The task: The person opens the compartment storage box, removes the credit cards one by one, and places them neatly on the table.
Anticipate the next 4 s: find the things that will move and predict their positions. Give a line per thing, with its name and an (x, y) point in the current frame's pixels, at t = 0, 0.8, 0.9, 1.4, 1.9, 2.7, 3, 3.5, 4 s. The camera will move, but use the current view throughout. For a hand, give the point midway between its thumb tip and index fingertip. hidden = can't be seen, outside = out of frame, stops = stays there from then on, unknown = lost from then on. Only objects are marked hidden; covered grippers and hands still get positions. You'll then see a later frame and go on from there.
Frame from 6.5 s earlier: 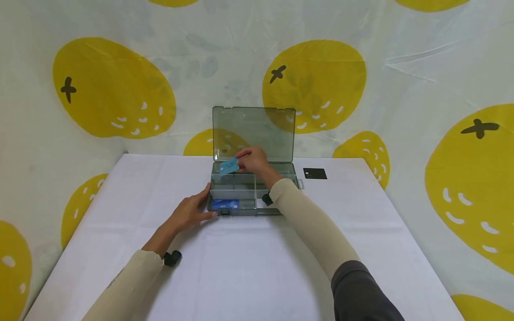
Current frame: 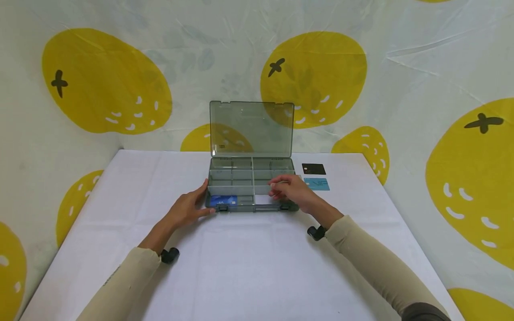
white card with magnetic stripe: (267, 202) (267, 199) (267, 198) (266, 197) (265, 197) (281, 190) (297, 185) (322, 185) (327, 194)
right hand: (275, 185) (283, 184) (283, 183) (282, 187) (278, 191) (298, 183) (314, 179) (341, 180) (345, 188)

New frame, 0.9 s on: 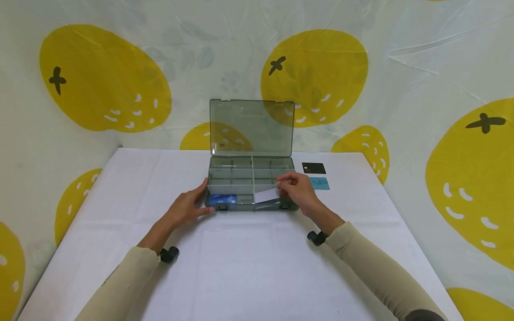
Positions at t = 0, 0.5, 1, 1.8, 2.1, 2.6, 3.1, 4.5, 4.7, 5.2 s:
white card with magnetic stripe: (267, 197) (266, 197) (265, 197) (281, 190) (298, 184) (322, 184) (327, 194) (324, 198) stops
right hand: (283, 183) (282, 186) (279, 190) (298, 183) (315, 178) (341, 179) (345, 188) (323, 177) (310, 175) (272, 181)

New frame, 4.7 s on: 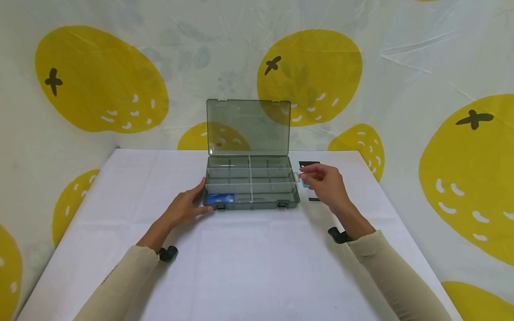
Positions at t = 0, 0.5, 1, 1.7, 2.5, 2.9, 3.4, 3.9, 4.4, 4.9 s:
dark blue VIP card: (221, 199) (221, 199) (221, 199) (221, 199) (218, 197) (216, 196) (214, 195) (214, 194) (216, 193) (227, 187)
right hand: (307, 173) (269, 179) (239, 183) (222, 187) (226, 186) (226, 187) (223, 190) (224, 189) (227, 188) (243, 184)

